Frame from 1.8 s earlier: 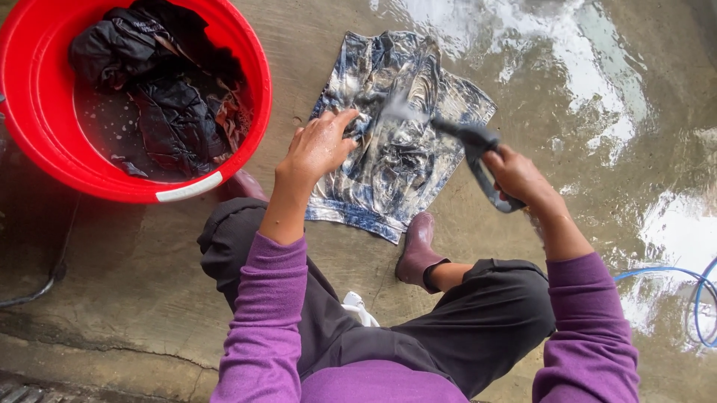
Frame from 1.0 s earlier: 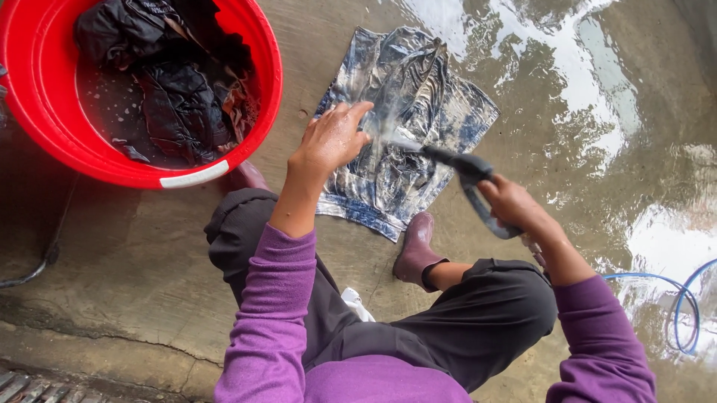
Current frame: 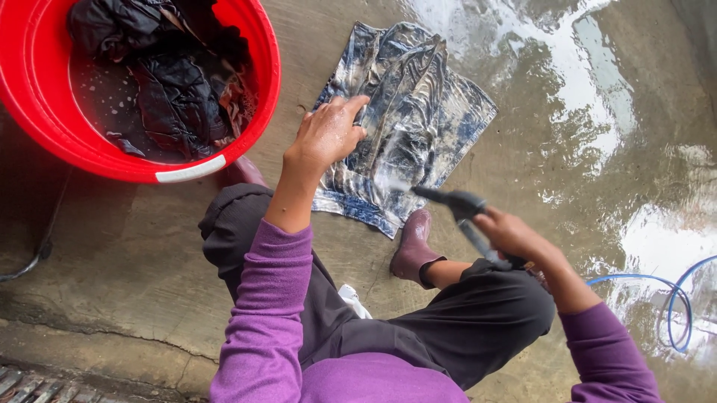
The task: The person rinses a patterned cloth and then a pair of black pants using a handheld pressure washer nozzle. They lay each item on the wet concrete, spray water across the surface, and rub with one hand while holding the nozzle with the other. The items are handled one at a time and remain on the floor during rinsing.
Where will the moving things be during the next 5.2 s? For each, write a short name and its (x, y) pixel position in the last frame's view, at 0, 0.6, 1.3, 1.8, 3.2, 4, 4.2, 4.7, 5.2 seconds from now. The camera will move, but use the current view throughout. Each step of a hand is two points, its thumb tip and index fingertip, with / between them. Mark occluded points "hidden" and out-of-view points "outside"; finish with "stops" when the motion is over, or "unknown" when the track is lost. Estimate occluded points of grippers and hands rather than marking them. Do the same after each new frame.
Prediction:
black pressure washer gun with blue hose: (466, 208) (425, 183) (400, 185) (431, 158) (448, 168) (424, 166) (420, 172) (421, 171) (434, 162)
left hand: (364, 129)/(366, 100) (357, 128)/(359, 100) (350, 126)/(353, 97) (339, 129)/(343, 102) (362, 161)/(345, 144) (365, 165)/(349, 146) (366, 167)/(351, 147) (368, 166)/(352, 145) (350, 144)/(344, 143)
right hand: (475, 218)/(477, 219) (434, 200)/(441, 202) (407, 197)/(417, 199) (432, 182)/(437, 185) (473, 187)/(471, 183) (448, 187)/(451, 177) (444, 193)/(448, 182) (445, 194)/(450, 179) (459, 191)/(462, 172)

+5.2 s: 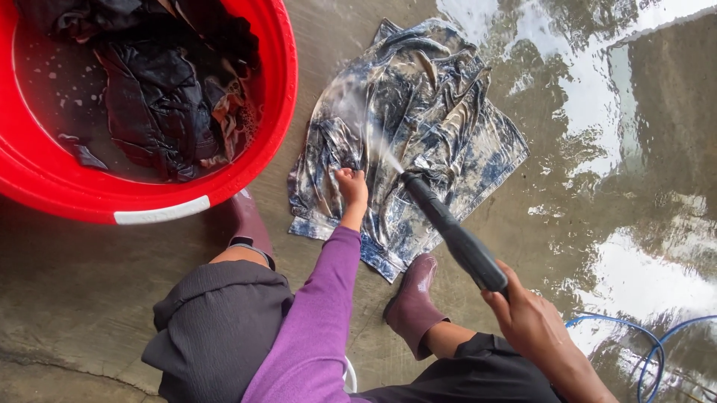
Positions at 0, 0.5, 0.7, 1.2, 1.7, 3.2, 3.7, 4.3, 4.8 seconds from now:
blue and cream patterned cloth: (406, 146) (405, 144) (406, 145) (405, 144) (404, 144) (415, 163) (419, 165) (425, 158) (419, 157)
black pressure washer gun with blue hose: (462, 243) (483, 241) (462, 248) (450, 245) (472, 252) (470, 271) (510, 251) (440, 280) (472, 246)
left hand: (358, 173)/(351, 170) (363, 162)/(365, 155) (360, 191)/(363, 163) (359, 185)/(363, 164) (352, 171)/(353, 158) (387, 267)/(385, 267) (310, 218)/(308, 206) (342, 256)/(342, 253) (350, 227)/(346, 231)
right hand: (489, 293)/(494, 263) (507, 286)/(510, 261) (488, 292)/(491, 269) (476, 291)/(479, 265) (501, 294)/(500, 272) (489, 301)/(494, 298) (523, 284)/(520, 290) (459, 308)/(469, 305) (483, 284)/(487, 283)

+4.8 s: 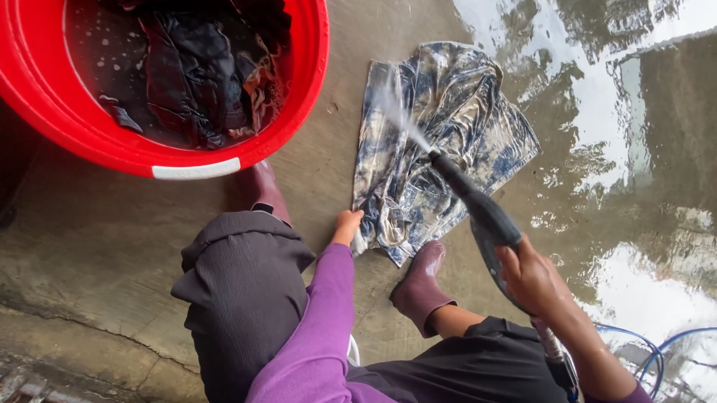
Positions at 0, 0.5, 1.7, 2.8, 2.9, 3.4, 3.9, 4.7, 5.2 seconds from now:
blue and cream patterned cloth: (435, 146) (445, 146) (447, 153) (415, 145) (411, 146) (407, 154) (409, 152) (397, 162) (394, 164)
black pressure washer gun with blue hose: (488, 218) (558, 239) (506, 232) (549, 303) (553, 306) (567, 301) (558, 310) (490, 320) (499, 335)
left hand: (364, 211)/(359, 215) (411, 205)/(418, 196) (373, 232)/(369, 224) (389, 248)/(397, 246) (384, 256)/(386, 252) (409, 237)/(410, 236) (424, 215)/(422, 220) (389, 261)/(398, 249) (386, 264)/(395, 250)
right hand: (498, 252)/(501, 255) (574, 279)/(561, 301) (513, 262)/(511, 270) (564, 331)/(559, 353) (565, 336)/(558, 351) (575, 335)/(565, 346) (567, 346)/(559, 356) (505, 358)/(507, 349) (510, 368)/(505, 377)

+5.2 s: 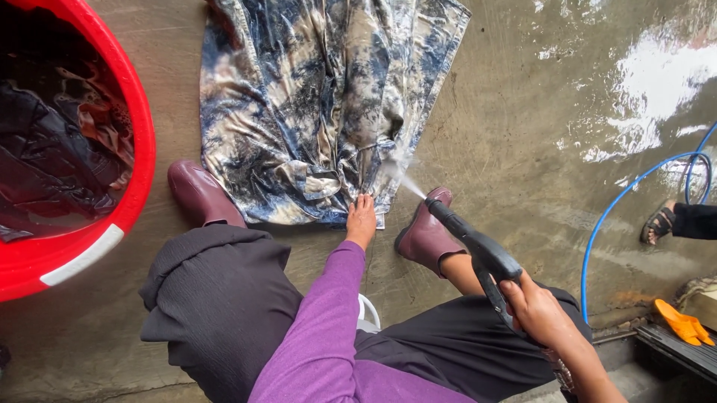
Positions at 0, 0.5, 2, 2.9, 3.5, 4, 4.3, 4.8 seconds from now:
blue and cream patterned cloth: (325, 109) (324, 108) (326, 108) (330, 111) (328, 99) (339, 151) (339, 151) (341, 159)
black pressure washer gun with blue hose: (485, 253) (503, 253) (459, 279) (508, 207) (514, 86) (464, 149) (459, 154) (432, 140)
left hand: (368, 214)/(372, 195) (368, 210)/(369, 194) (351, 217)/(357, 207) (342, 223)/(344, 221) (338, 212)/(348, 200) (384, 266)/(379, 255) (327, 205)/(330, 180) (330, 219)/(335, 197)
right hand: (504, 284)/(505, 291) (521, 287)/(517, 291) (487, 317)/(494, 303) (516, 243)/(516, 243) (530, 117)/(525, 128) (485, 179)/(491, 176) (483, 183)/(489, 175) (455, 181)/(463, 170)

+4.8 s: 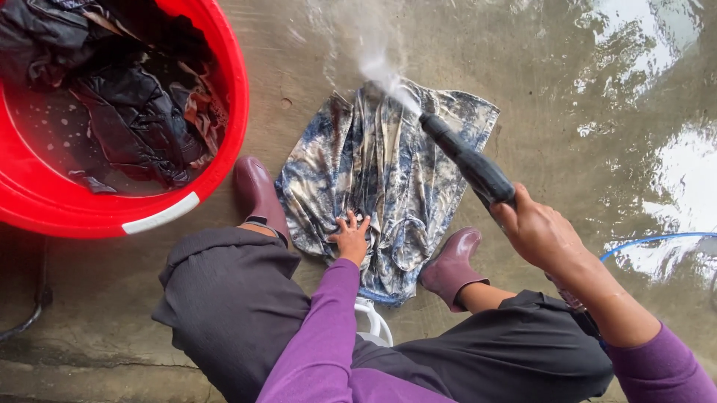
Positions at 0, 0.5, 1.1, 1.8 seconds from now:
blue and cream patterned cloth: (381, 185) (385, 183) (383, 179) (387, 166)
black pressure washer gun with blue hose: (478, 171) (440, 208) (462, 213) (584, 225)
right hand: (496, 209)/(503, 203) (463, 235)/(470, 228) (487, 238)/(490, 231) (594, 249)/(587, 257)

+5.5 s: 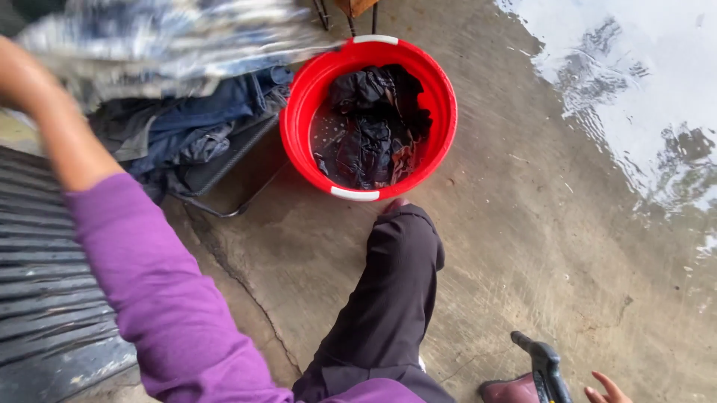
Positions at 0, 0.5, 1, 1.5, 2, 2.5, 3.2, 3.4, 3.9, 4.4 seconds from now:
black pants: (367, 149) (370, 153) (364, 138) (375, 99) (520, 32) (687, 196) (504, 267) (510, 266) (531, 262) (587, 255)
right hand: (583, 377)/(589, 358) outside/(593, 383) outside outside outside (644, 308)/(621, 283) (454, 311)/(455, 313) (465, 308)/(467, 313) (486, 300)/(497, 302) (521, 279)/(544, 275)

